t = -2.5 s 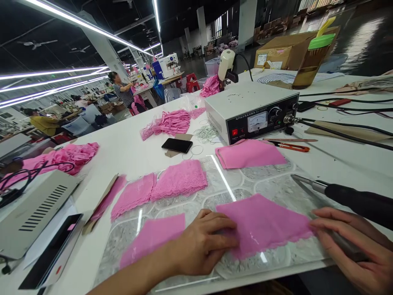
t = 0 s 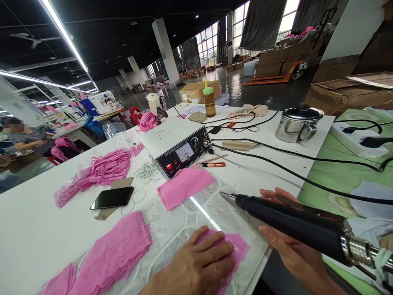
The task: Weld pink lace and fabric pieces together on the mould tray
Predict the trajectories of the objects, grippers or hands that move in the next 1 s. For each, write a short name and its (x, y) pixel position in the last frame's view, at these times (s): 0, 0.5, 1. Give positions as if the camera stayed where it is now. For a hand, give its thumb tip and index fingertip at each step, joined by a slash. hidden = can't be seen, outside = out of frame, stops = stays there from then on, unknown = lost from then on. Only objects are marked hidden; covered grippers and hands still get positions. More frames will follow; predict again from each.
black handheld ultrasonic welder: (295, 224) (331, 217) (323, 224)
right hand: (262, 220)/(270, 193) (340, 196)/(310, 195) (343, 208)/(307, 211)

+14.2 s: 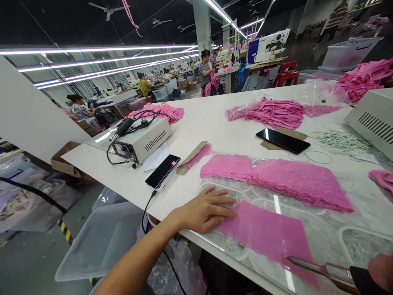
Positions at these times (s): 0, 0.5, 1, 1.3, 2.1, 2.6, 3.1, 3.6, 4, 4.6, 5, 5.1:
black handheld ultrasonic welder: hidden (306, 244) (283, 237) (283, 236) (282, 236) (296, 236) (277, 233) (260, 230) (257, 229) (260, 219) (257, 217) (256, 216)
left hand: (221, 218)/(234, 219) (212, 223)/(220, 223) (219, 227)/(221, 226) (219, 226)/(221, 227) (219, 231)/(219, 232) (220, 210)/(241, 220) (224, 210)/(246, 216) (235, 220)/(242, 211) (235, 221)/(243, 211) (201, 216)/(217, 219) (201, 223)/(218, 225) (200, 224)/(218, 225)

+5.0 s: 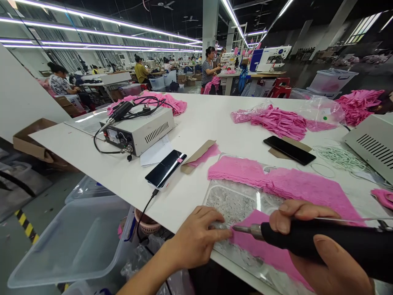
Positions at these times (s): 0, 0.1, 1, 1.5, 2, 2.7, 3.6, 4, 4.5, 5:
black handheld ultrasonic welder: (325, 241) (323, 240) (390, 221) (378, 214) (372, 213) (349, 218) (379, 223) outside outside outside
left hand: (213, 231)/(233, 234) (213, 232)/(233, 234) (242, 241)/(255, 237) (252, 236)/(259, 231) (238, 239)/(247, 234) (227, 244)/(241, 237) (219, 238)/(238, 235) (239, 229)/(256, 224) (248, 235)/(264, 226) (251, 235)/(266, 227)
right hand: (317, 229)/(303, 223) (313, 229)/(300, 223) (350, 202)/(347, 199) (338, 197)/(334, 194) (334, 196)/(333, 195) (328, 203)/(324, 202) (350, 206)/(347, 204) outside (378, 204)/(370, 203) (381, 203)/(376, 202)

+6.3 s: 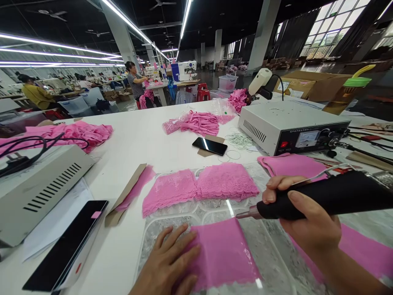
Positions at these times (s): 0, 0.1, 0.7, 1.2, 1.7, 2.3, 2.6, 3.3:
black handheld ultrasonic welder: (316, 197) (315, 197) (331, 208) (329, 208) (338, 223) (381, 214) outside outside
left hand: (191, 270)/(201, 248) (191, 270)/(201, 248) (192, 269)/(201, 247) (189, 268)/(201, 245) (187, 269)/(201, 247) (180, 262)/(195, 243) (246, 290)/(256, 279) (318, 281)/(317, 265)
right hand: (289, 192)/(285, 190) (286, 193)/(282, 190) (306, 201)/(299, 199) (303, 203)/(297, 203) (322, 217)/(307, 214) (384, 202)/(365, 200) outside (384, 192)/(368, 189)

